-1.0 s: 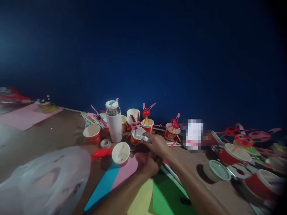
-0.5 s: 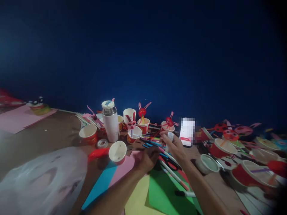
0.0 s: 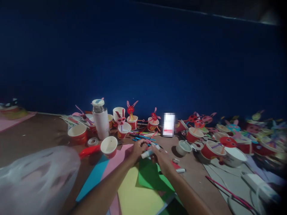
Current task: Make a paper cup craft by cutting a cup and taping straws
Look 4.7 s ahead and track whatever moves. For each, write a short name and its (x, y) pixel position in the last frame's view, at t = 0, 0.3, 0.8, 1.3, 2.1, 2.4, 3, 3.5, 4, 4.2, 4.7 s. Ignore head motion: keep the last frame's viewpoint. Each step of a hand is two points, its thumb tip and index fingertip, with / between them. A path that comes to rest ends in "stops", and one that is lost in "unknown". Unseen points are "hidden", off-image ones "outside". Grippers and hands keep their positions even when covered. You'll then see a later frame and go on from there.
white glue stick: (152, 145) (150, 155) (154, 155) (152, 155) (150, 161) (145, 167) (138, 167) (138, 169) (138, 167) stops
left hand: (147, 145)/(149, 144) (149, 144)/(152, 143) (153, 146)/(153, 149) (149, 158)/(151, 154) (127, 162)/(128, 157) (142, 170)/(143, 159) (137, 168)/(139, 161) (138, 167)/(140, 162) (138, 166)/(140, 163) (137, 166)/(139, 163) (137, 164)/(139, 163)

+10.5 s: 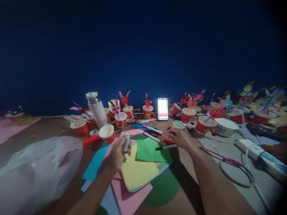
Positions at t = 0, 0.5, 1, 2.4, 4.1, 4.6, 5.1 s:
white glue stick: (126, 142) (136, 146) (135, 148) (135, 148) (159, 131) (164, 126) (164, 126)
green paper sheet: (153, 150) (153, 150) (153, 150) (153, 150) (153, 150) (147, 153) (149, 154)
left hand: (126, 137)/(131, 137) (137, 145)/(138, 143) (139, 148)/(141, 146) unknown
right hand: (169, 134)/(168, 137) (169, 142)/(171, 142) (165, 136)/(164, 135) (145, 149)/(143, 146) (159, 133)/(158, 131) (146, 152)/(145, 145) (144, 164)/(141, 152)

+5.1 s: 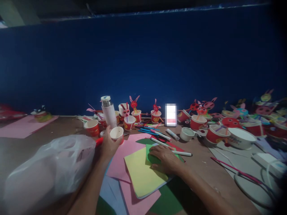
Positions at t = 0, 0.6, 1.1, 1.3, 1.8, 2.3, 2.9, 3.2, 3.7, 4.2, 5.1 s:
red paper cup with punched holes: hidden (134, 140) (137, 138) (137, 137) (131, 136) (126, 136) stops
long blue straw: hidden hidden hidden (147, 131) (147, 130) (145, 150) (148, 149) (148, 152) (144, 166) (141, 162) (141, 162)
green paper sheet: (159, 158) (166, 158) (165, 152) stops
yellow paper sheet: (144, 173) (153, 176) (156, 176) stops
right hand: (152, 168)/(149, 156) (162, 172)/(158, 158) (157, 133)/(158, 137) (153, 131)/(155, 133) (155, 132)/(154, 133) (157, 144)/(154, 147) (151, 150)/(148, 143) (149, 151)/(149, 150) (153, 145)/(151, 155) (162, 133)/(162, 132) (170, 134)/(170, 134)

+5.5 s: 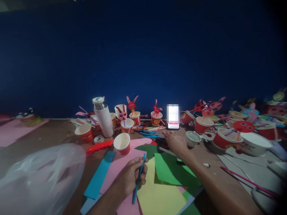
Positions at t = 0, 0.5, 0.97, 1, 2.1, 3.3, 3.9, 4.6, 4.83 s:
right hand: (166, 136)/(166, 136) (159, 132)/(156, 130) (151, 134)/(151, 134) (150, 135)/(150, 135) (153, 129)/(151, 129) (146, 125)/(144, 125) (142, 128)/(143, 124) stops

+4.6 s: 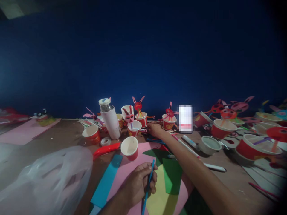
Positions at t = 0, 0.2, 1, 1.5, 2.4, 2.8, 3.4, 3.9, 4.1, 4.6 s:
short pale straw piece: hidden hidden (153, 111) (122, 124) (120, 128) (126, 125) (134, 120) stops
right hand: (149, 130)/(149, 127) (148, 129)/(149, 126) (156, 117)/(155, 117) (126, 134)/(128, 131) (124, 136)/(127, 130) unknown

